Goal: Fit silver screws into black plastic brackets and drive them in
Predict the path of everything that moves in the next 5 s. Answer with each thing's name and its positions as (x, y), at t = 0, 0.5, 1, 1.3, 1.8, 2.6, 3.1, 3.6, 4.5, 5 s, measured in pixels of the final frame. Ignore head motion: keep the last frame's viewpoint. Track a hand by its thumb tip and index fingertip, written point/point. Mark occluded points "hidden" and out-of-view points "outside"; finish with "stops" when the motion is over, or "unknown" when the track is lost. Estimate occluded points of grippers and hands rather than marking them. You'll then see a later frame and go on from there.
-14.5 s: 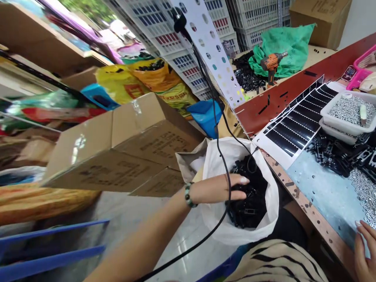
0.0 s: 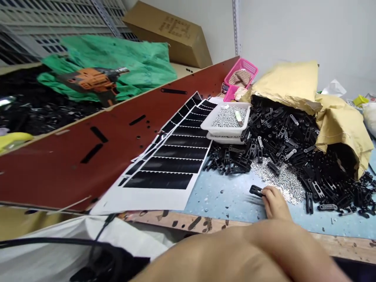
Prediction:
black plastic bracket: (257, 191) (276, 192) (266, 196) (262, 189) (264, 203) (255, 184) (255, 183) (253, 183) (260, 198) (260, 198)
black plastic bracket: hidden hidden hidden hidden hidden hidden hidden hidden (258, 173) (270, 177)
right hand: (265, 198)/(259, 195) (276, 197)/(277, 193) (315, 166)/(306, 158) (304, 174)/(300, 172) (274, 208)/(272, 207) (275, 204)/(275, 205) (270, 202)/(268, 201) (267, 201)/(268, 201) (269, 182)/(265, 175) (317, 161)/(314, 154)

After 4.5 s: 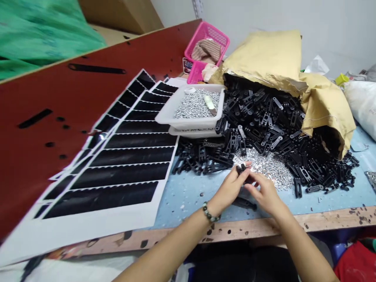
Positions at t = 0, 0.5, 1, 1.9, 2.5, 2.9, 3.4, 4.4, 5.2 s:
black plastic bracket: (242, 172) (257, 172) (256, 163) (244, 176) (251, 192) (249, 201) stops
black plastic bracket: hidden hidden hidden hidden hidden (266, 154) (270, 180) (255, 166) (260, 165)
left hand: (247, 170)/(249, 163) (259, 175)/(254, 177) (259, 166)/(256, 167) (251, 178)/(248, 178) (252, 192)/(256, 192) (247, 200)/(253, 196) (267, 179)/(271, 177) (261, 169)/(256, 173) (265, 171)/(265, 169)
right hand: (257, 177)/(251, 171) (303, 148)/(301, 141) (312, 139)/(310, 135) (259, 194)/(260, 191) (261, 199)/(257, 196) (267, 157)/(271, 150) (291, 167)/(286, 165) (306, 150)/(303, 143) (289, 154)/(285, 151)

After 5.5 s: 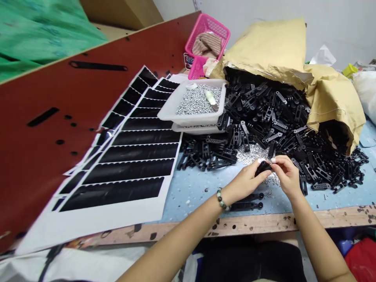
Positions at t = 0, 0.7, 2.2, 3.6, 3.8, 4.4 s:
black plastic bracket: (263, 168) (261, 173) (251, 192) stops
black plastic bracket: hidden hidden (269, 169) (267, 160) (265, 167) (256, 173)
left hand: (271, 171)/(269, 167) (261, 175)/(254, 180) (265, 171)/(268, 165) (273, 165)/(273, 161) (271, 171)/(267, 170) (256, 175)/(257, 176)
right hand: (273, 165)/(270, 164) (271, 180)/(268, 173) (285, 166)/(278, 161) (275, 159)/(274, 156) (271, 165)/(269, 161) (262, 183)/(264, 178)

